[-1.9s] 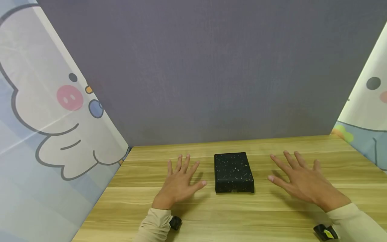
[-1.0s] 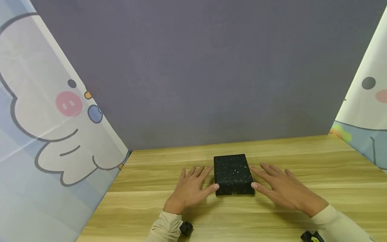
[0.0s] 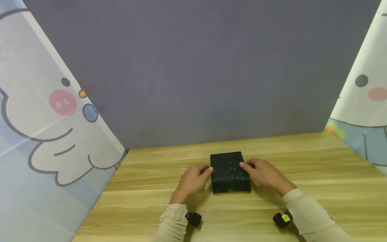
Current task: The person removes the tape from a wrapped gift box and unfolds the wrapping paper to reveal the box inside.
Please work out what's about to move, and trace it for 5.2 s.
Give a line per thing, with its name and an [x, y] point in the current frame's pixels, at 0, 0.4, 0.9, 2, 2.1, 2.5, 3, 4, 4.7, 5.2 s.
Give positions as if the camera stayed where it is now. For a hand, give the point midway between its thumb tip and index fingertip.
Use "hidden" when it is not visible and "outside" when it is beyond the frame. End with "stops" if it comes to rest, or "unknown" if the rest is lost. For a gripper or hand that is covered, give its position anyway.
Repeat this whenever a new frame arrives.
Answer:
gift box wrapped in black speckled paper: [230, 172] [230, 172] [230, 172] [230, 169] [229, 167] [230, 165] [231, 165] [233, 164] stops
left hand: [212, 170] [214, 167] [215, 168] [214, 163] [215, 162] [213, 163] [214, 163] [218, 168] stops
right hand: [244, 168] [243, 168] [244, 169] [247, 166] [248, 165] [250, 161] [254, 156] [256, 156] [256, 159] [256, 159]

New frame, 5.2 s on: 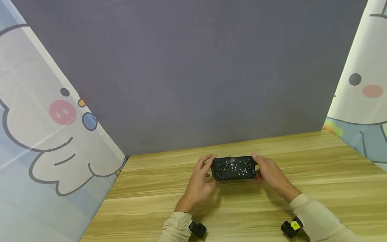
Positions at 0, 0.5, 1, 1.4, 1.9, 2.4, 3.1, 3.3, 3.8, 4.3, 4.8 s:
gift box wrapped in black speckled paper: [233, 168] [233, 167] [233, 168] [232, 169] [232, 171] [232, 172] [233, 175] stops
left hand: [216, 171] [221, 171] [218, 168] [217, 169] [218, 172] [218, 174] [220, 176] stops
right hand: [254, 160] [253, 159] [251, 161] [250, 163] [248, 167] [248, 168] [250, 170] [250, 169] [247, 169] [243, 170] [244, 172]

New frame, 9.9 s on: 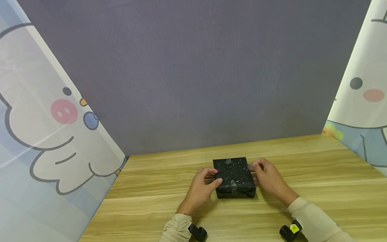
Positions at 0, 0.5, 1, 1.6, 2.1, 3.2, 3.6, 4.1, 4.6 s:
right hand: [256, 169] [260, 171] [261, 175] [261, 176] [257, 180] [255, 176] [250, 174] [249, 173] [253, 167]

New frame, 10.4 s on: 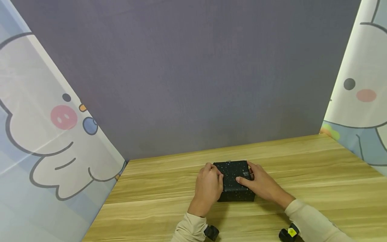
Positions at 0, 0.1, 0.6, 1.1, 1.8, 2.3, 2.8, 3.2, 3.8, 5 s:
left hand: [221, 179] [221, 179] [217, 178] [221, 179] [217, 179] [211, 179] [207, 179] [202, 180] [195, 185] [221, 176]

